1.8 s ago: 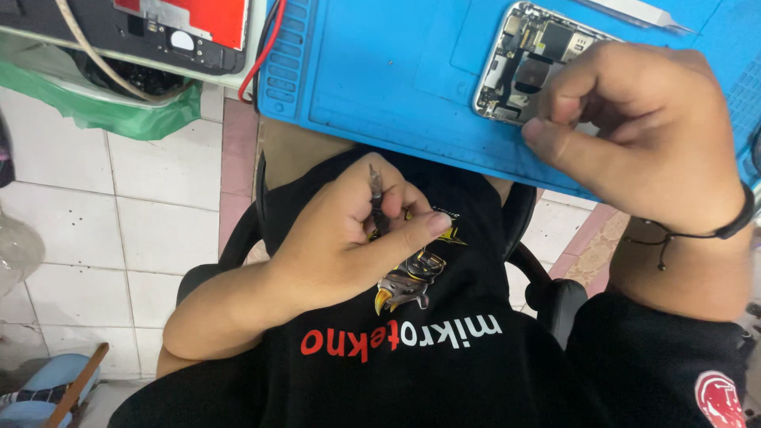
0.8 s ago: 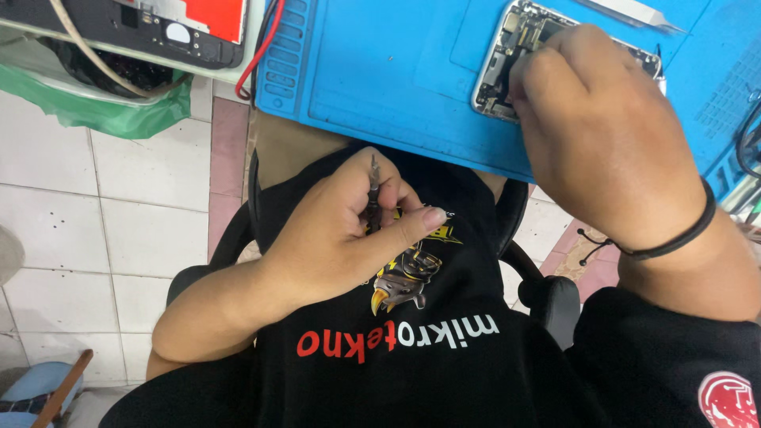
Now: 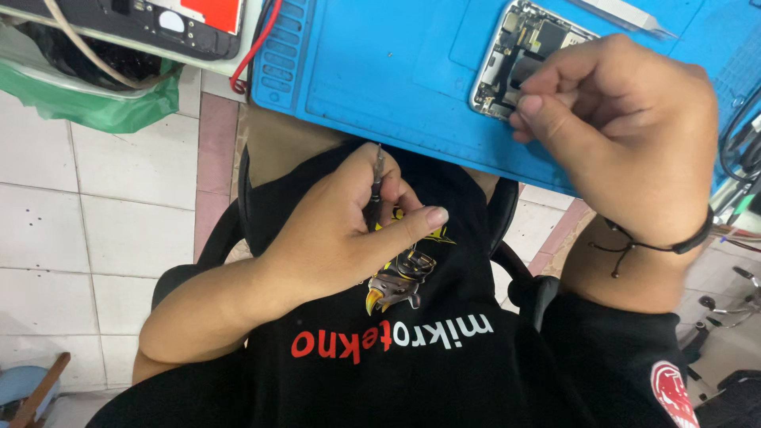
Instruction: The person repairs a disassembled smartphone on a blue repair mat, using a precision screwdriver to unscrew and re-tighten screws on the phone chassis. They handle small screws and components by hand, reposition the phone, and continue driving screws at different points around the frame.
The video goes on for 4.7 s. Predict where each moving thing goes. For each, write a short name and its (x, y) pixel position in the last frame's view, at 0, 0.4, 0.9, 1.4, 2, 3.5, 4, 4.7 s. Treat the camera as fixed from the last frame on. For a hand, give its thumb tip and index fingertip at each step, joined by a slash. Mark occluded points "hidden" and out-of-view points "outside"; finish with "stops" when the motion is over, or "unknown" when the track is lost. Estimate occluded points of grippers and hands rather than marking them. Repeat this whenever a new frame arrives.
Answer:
precision screwdriver: (376, 196) (374, 192) (375, 194) (374, 199) (374, 203) (447, 182) (495, 96) (515, 165)
left hand: (435, 222)/(386, 203) (438, 222)/(390, 194) (432, 231)/(384, 203) (432, 233)/(383, 208) (432, 233)/(387, 208) (437, 242)/(431, 168) (355, 156)/(314, 146) (405, 170)/(336, 137)
right hand: (527, 98)/(538, 89) (499, 100)/(511, 89) (499, 98)/(522, 91) (507, 115)/(509, 99) (501, 128)/(501, 99) (475, 211)/(486, 173) (519, 122)/(532, 105) (534, 175)/(550, 153)

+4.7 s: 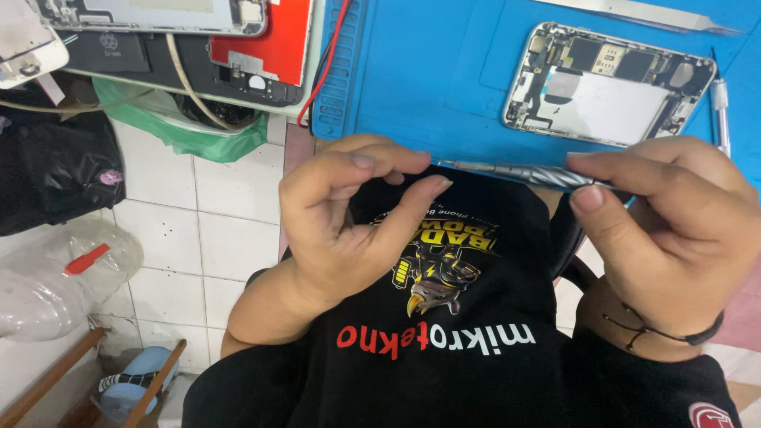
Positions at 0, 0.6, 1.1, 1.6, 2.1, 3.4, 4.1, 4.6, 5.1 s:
precision screwdriver: (549, 177) (541, 232) (549, 245) (647, 204) (725, 168) (656, 121) (646, 144) hidden hidden
left hand: (436, 185)/(366, 162) (445, 243)/(386, 212) (461, 254)/(422, 245) (496, 216)/(469, 157) (499, 188)/(488, 127) (508, 200)/(527, 117) (494, 160)/(482, 138) (418, 7)/outside (411, 7)/outside
right hand: (569, 186)/(586, 164) (579, 236)/(580, 212) (576, 258)/(584, 228) (681, 214)/(692, 200) outside (689, 164)/(730, 120) (680, 168)/(709, 137) outside outside

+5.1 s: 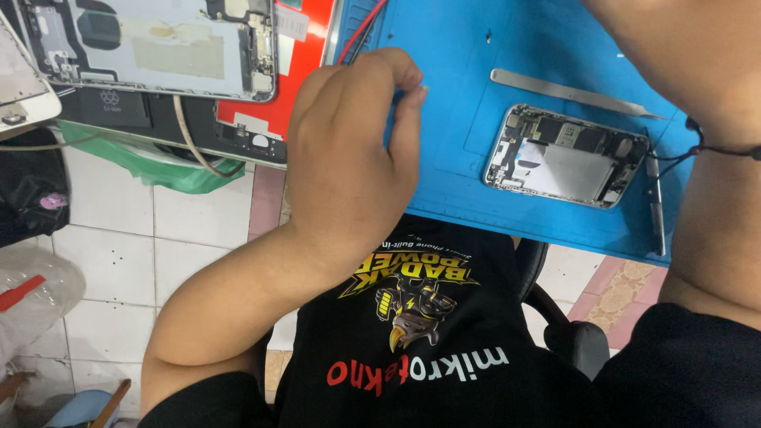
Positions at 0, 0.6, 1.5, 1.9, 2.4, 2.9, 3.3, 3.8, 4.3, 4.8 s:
precision screwdriver: hidden (652, 132) (652, 165) (649, 187) (643, 187) (632, 200) (621, 207) (603, 218) (594, 181) (565, 178)
left hand: (414, 93)/(406, 86) (493, 188)/(437, 155) (503, 221)/(462, 232) (505, 243)/(463, 250) (508, 243)/(466, 243) (508, 247)/(475, 244) (508, 259)/(478, 250) (502, 268)/(461, 220) (509, 247)/(519, 186) (502, 246)/(505, 181)
right hand: outside/(644, 7) (707, 140)/(707, 130) (694, 176)/(683, 163) (690, 194)/(682, 175) (688, 192)/(677, 172) (670, 202)/(669, 185) (657, 207)/(656, 188) (651, 224)/(652, 204) (626, 220)/(641, 196) (587, 194)/(592, 173)

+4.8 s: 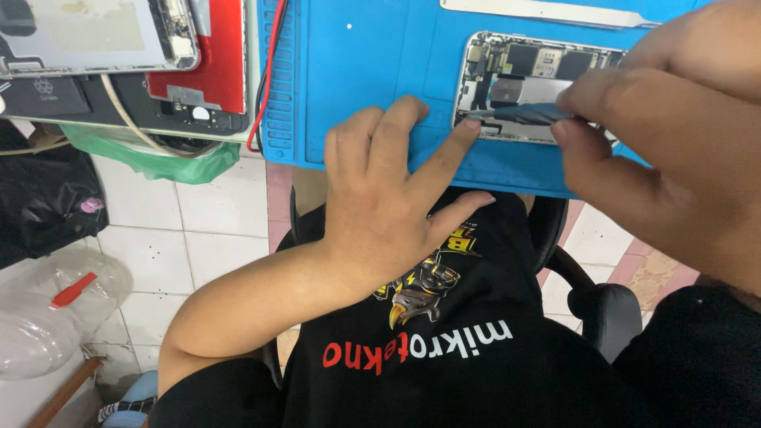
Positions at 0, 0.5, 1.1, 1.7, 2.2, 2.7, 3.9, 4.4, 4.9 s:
precision screwdriver: (541, 114) (527, 117) (509, 120) (510, 119) (615, 30) hidden hidden (646, 101) (608, 138)
left hand: (481, 202)/(470, 127) (480, 198)/(471, 128) (479, 197)/(468, 127) (477, 198)/(467, 123) (482, 204)/(470, 127) (478, 202)/(453, 122) (448, 173)/(431, 137) (426, 186)/(244, 61) (446, 214)/(310, 93)
right hand: (571, 131)/(570, 103) (528, 173)/(542, 116) (529, 164)/(562, 114) (534, 151)/(583, 127) (606, 111)/(631, 75) outside outside (705, 82)/(685, 98) (652, 114)/(651, 112)

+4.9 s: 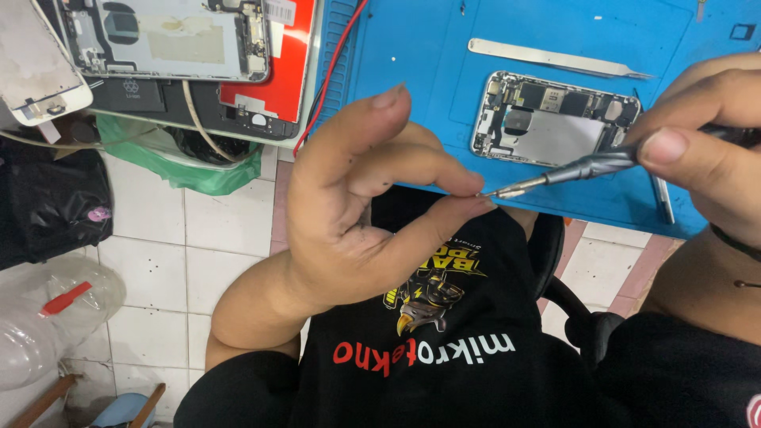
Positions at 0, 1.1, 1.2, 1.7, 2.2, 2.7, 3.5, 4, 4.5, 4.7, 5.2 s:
precision screwdriver: (604, 163) (596, 181) (596, 183) (606, 194) (596, 207) (610, 177) (553, 162) (544, 176) (557, 181) stops
left hand: (477, 203)/(418, 80) (479, 214)/(435, 89) (481, 219)/(425, 84) (488, 232)/(420, 78) (511, 251)/(454, 89) (489, 166)/(460, 56) (468, 164)/(430, 54) (479, 158)/(465, 52) (487, 154)/(440, 43) stops
right hand: (639, 143)/(639, 144) (633, 172)/(633, 163) (626, 172)/(624, 163) (639, 179)/(629, 171) (629, 201)/(618, 186) (630, 198)/(641, 182) (561, 181)/(581, 150) (558, 190)/(583, 164) (570, 195)/(590, 176) (573, 199)/(592, 184) (575, 193)/(599, 174)

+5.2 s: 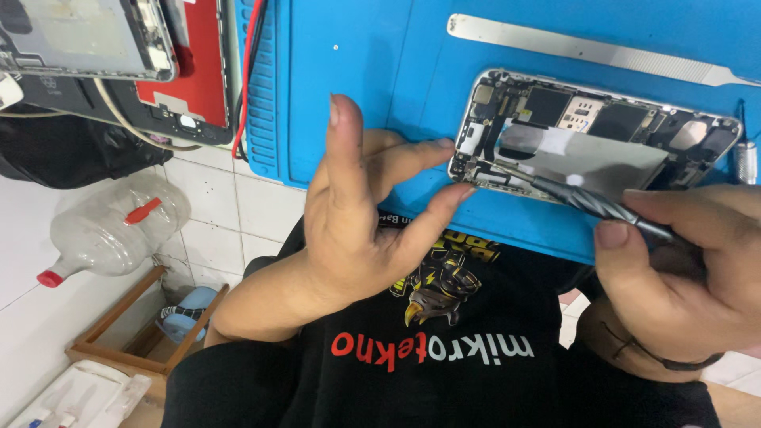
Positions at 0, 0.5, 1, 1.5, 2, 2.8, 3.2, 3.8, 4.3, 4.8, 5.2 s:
precision screwdriver: (589, 203) (631, 208) (601, 206) (578, 203) (479, 212) (532, 199) (690, 165) hidden hidden (736, 125) (684, 174)
left hand: (467, 182)/(339, 71) (459, 184)/(332, 94) (445, 194)/(348, 117) (440, 198)/(353, 130) (442, 195)/(339, 137) (440, 194)/(326, 131) (445, 196)/(354, 132) (458, 205)/(432, 182) (447, 211)/(417, 187) (350, 208)/(146, 186) (366, 227)/(169, 209)
right hand: (608, 225)/(653, 205) (644, 248)/(686, 221) (626, 259)/(654, 212) (615, 269)/(625, 225) (481, 245)/(489, 217) (563, 271)/(592, 232) (606, 241)/(667, 196) (676, 22)/(715, 1) outside outside (747, 202)/(739, 183)

